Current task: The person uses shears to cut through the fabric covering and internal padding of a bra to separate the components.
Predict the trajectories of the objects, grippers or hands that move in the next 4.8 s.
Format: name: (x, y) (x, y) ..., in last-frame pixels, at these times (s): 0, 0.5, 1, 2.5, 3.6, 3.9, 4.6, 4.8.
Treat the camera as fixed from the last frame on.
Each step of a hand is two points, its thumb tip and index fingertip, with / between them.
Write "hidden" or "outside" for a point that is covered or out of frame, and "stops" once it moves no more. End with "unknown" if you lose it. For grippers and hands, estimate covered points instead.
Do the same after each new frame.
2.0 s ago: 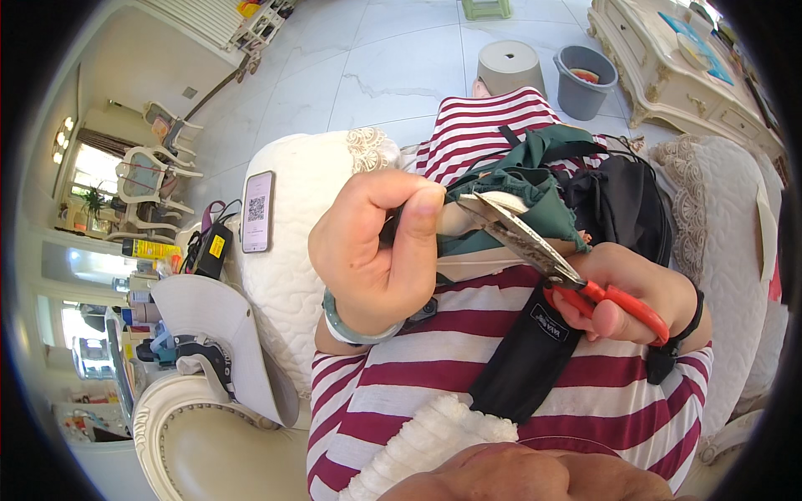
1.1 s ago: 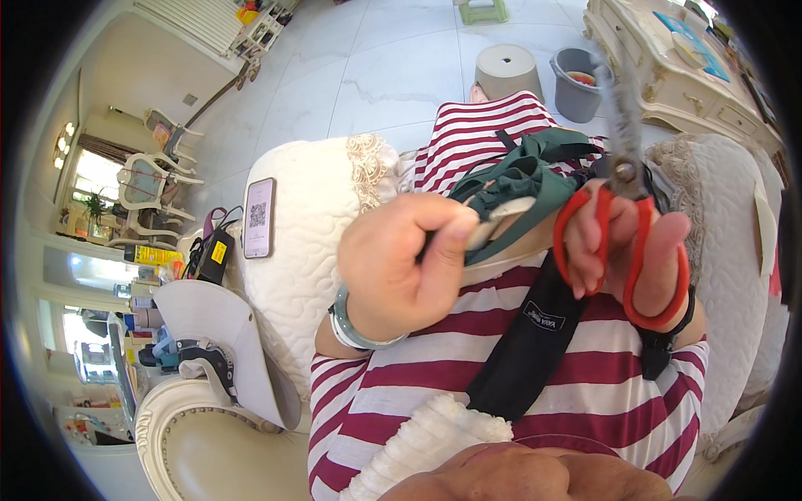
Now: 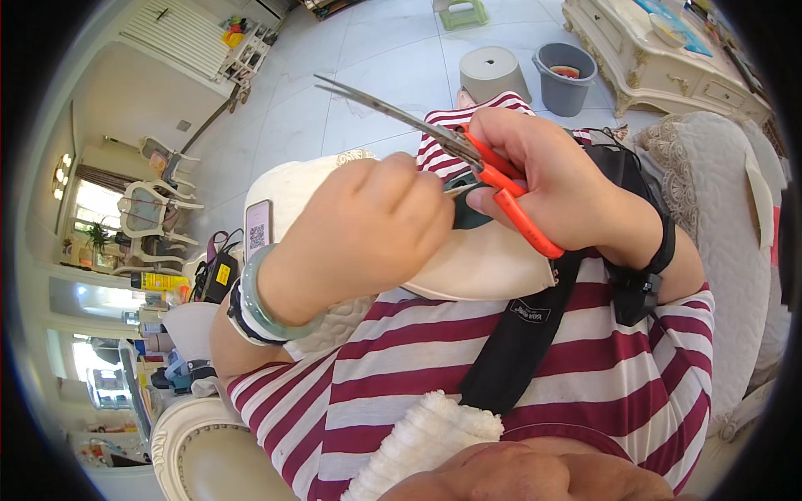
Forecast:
red-handled shears: (474, 160) (504, 145) (483, 198) (545, 252) (613, 105) (475, 154) (576, 152) (627, 227)
green bra with beige padded cups: (482, 244) (480, 236) (476, 260) (473, 245) (489, 236) (484, 248) (488, 243) (490, 242)
left hand: (411, 217)/(419, 205) (429, 215)/(418, 216) (442, 205)/(450, 191) (406, 199)/(410, 204) (432, 213)/(433, 216) (425, 212)/(429, 224) (410, 212)/(414, 224) (413, 205)/(418, 219)
right hand: (472, 194)/(471, 169) (495, 204)/(493, 168) (494, 225)/(489, 200) (565, 292)/(573, 307) (580, 180)/(546, 194) (471, 209)/(475, 169) (536, 245)/(550, 126) (675, 363)/(593, 235)

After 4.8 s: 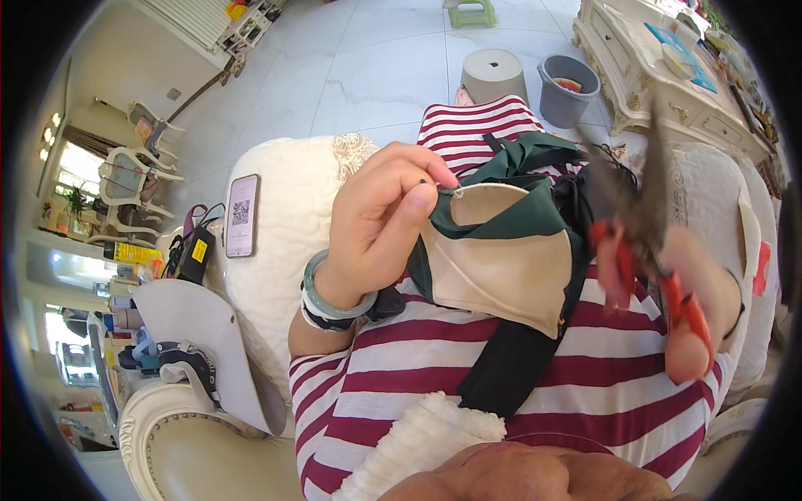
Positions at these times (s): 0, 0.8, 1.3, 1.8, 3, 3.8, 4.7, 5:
red-handled shears: (645, 244) (575, 258) (570, 251) (556, 260) (546, 208) (501, 129) (582, 269) (571, 247)
green bra with beige padded cups: (499, 240) (498, 242) (494, 241) (486, 223) (489, 200) (486, 212) (494, 211) (498, 212)
left hand: (424, 190)/(425, 206) (427, 186)/(442, 196) (422, 185)/(450, 187) (443, 208)/(444, 203) (444, 170)/(474, 131) (453, 185)/(446, 184) (414, 178)/(425, 171) (426, 185)/(428, 178)
right hand: (681, 377)/(605, 247) (602, 308)/(599, 308) (589, 288)/(589, 304) (625, 310)/(565, 321) (548, 246)/(552, 228) (490, 172)/(498, 154) (598, 368)/(592, 272) (584, 333)/(588, 271)

